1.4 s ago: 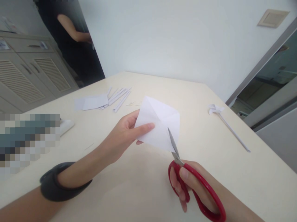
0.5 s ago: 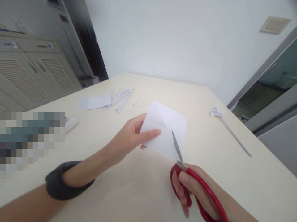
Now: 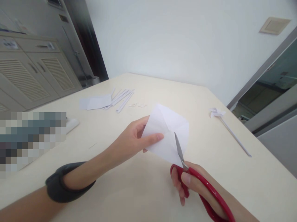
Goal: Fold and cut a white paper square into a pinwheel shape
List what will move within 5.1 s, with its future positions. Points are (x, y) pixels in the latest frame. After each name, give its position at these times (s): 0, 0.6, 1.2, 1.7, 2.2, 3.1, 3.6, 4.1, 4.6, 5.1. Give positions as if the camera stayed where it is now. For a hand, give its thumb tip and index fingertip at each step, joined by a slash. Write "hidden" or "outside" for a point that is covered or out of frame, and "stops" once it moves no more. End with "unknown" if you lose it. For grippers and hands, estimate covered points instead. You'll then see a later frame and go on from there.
creased white paper square: (168, 131) (167, 131) (169, 135) (167, 135) (168, 136) (169, 137) (169, 140) (162, 127) (169, 152) (178, 139)
red-handled scissors: (187, 169) (186, 168) (187, 171) (187, 169) (186, 169) (186, 168) (186, 168) (189, 165) (200, 146) (208, 146)
left hand: (166, 136)/(164, 132) (166, 136)/(163, 133) (167, 143)/(168, 134) (165, 143)/(166, 126) (168, 143)/(170, 132) (170, 142)/(169, 140) (172, 145)/(172, 142) (153, 128)/(158, 124) (168, 145)/(171, 140) (172, 142)/(167, 149)
right hand: (180, 172)/(182, 193) (179, 173)/(184, 194) (177, 173)/(181, 194) (178, 169)/(183, 192) (177, 172)/(181, 192) (176, 170)/(183, 191) (176, 169)/(183, 190) (188, 164)/(183, 182) (182, 158)/(184, 150) (190, 152)/(191, 151)

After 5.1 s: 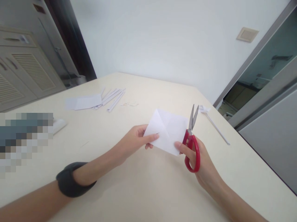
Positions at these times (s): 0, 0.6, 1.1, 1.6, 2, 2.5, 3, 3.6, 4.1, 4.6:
creased white paper square: (167, 131) (168, 128) (168, 135) (155, 112) (141, 107) (152, 114) (152, 115) (153, 114) (153, 114) (155, 115)
red-handled scissors: (191, 134) (196, 138) (215, 134) (189, 136) (170, 153) stops
left hand: (161, 134)/(158, 141) (170, 146)/(167, 151) (165, 149)/(162, 156) (155, 129)/(147, 149) (148, 124)/(150, 145) (155, 133)/(150, 157) (156, 130)/(149, 157) (158, 131)/(150, 158) stops
right hand: (177, 141)/(178, 140) (177, 145)/(182, 143) (190, 139)/(199, 135) (187, 137)/(180, 146) (172, 159)/(173, 173) (170, 156)/(172, 169) (173, 150)/(170, 171) (172, 152)/(167, 171) (170, 152)/(171, 172) (171, 151)/(166, 170)

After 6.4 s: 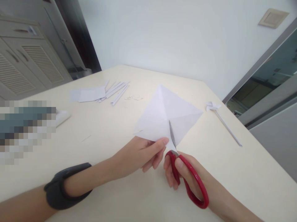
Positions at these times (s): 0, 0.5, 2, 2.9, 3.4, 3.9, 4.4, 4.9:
creased white paper square: (167, 118) (161, 123) (165, 128) (166, 129) (166, 130) (162, 124) (154, 124) (165, 143)
red-handled scissors: (177, 155) (176, 158) (177, 159) (178, 159) (178, 159) (177, 157) (189, 141) (200, 135)
left hand: (167, 138)/(154, 167) (167, 136)/(152, 161) (170, 146)/(152, 167) unknown
right hand: (174, 156)/(172, 174) (171, 160)/(170, 177) (171, 162)/(172, 186) (171, 159)/(167, 181) (172, 161)/(176, 191) (171, 160)/(171, 182) (184, 142)/(181, 159) (183, 153)/(186, 146)

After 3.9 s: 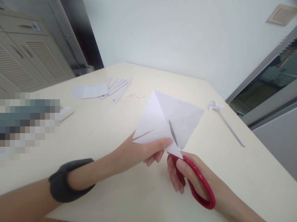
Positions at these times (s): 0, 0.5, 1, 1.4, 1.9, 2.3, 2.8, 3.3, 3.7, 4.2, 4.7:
creased white paper square: (166, 121) (159, 120) (168, 140) (182, 126) (174, 122) (153, 99) (158, 110) (158, 109) (159, 108) (158, 108) (156, 110)
red-handled scissors: (181, 155) (193, 139) (204, 133) (213, 128) (209, 131) (188, 153) (185, 158) stops
left hand: (170, 138)/(154, 162) (154, 137)/(146, 152) (162, 145)/(163, 149) (174, 145)/(167, 154) (170, 137)/(156, 156) (155, 119)/(143, 139) (165, 129)/(152, 147) (166, 130)/(156, 146) (164, 131)/(150, 151) (165, 129)/(147, 152) (165, 130)/(147, 152)
right hand: (174, 157)/(174, 179) (188, 140)/(184, 157) (187, 151)/(189, 144) (192, 142)/(197, 147) (188, 145)/(190, 145) (203, 152)/(181, 179) (193, 158)/(179, 188) (191, 156)/(176, 186) (190, 156)/(170, 181) (191, 159)/(175, 182) (189, 158)/(174, 184)

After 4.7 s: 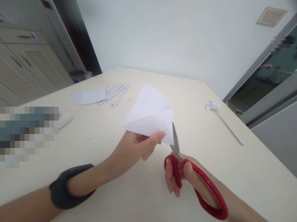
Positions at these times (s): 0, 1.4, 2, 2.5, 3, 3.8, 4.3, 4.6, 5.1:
creased white paper square: (152, 113) (157, 113) (157, 114) (161, 118) (165, 121) stops
left hand: (161, 133)/(144, 155) (162, 135)/(147, 155) (162, 136)/(146, 156) (166, 138)/(146, 160) (168, 144)/(149, 164) (168, 144)/(152, 163) (168, 146)/(152, 164) (168, 145)/(159, 161) (168, 144)/(153, 165)
right hand: (184, 159)/(172, 186) (178, 160)/(175, 184) (179, 161)/(174, 185) (180, 160)/(179, 188) (180, 160)/(177, 187) (174, 163)/(173, 184) (176, 161)/(173, 183) (175, 162)/(174, 185) (174, 162)/(179, 188)

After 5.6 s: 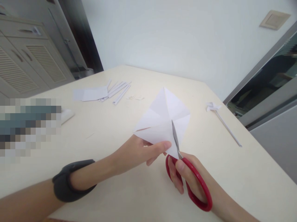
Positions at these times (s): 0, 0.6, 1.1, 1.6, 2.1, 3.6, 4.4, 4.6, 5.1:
creased white paper square: (167, 120) (161, 124) (162, 125) (162, 125) (150, 111) (156, 125) (167, 127) stops
left hand: (169, 142)/(150, 162) (166, 135)/(143, 158) (166, 136)/(143, 158) (166, 136)/(143, 157) (156, 126)/(142, 143) (163, 139)/(148, 154) (170, 141)/(144, 161) (170, 140)/(147, 161) (169, 137)/(146, 160)
right hand: (174, 161)/(179, 185) (176, 160)/(180, 185) (182, 157)/(175, 179) (181, 157)/(174, 180) (177, 159)/(183, 188) (180, 160)/(186, 193) (179, 159)/(182, 189) (178, 162)/(182, 189) (178, 159)/(175, 189)

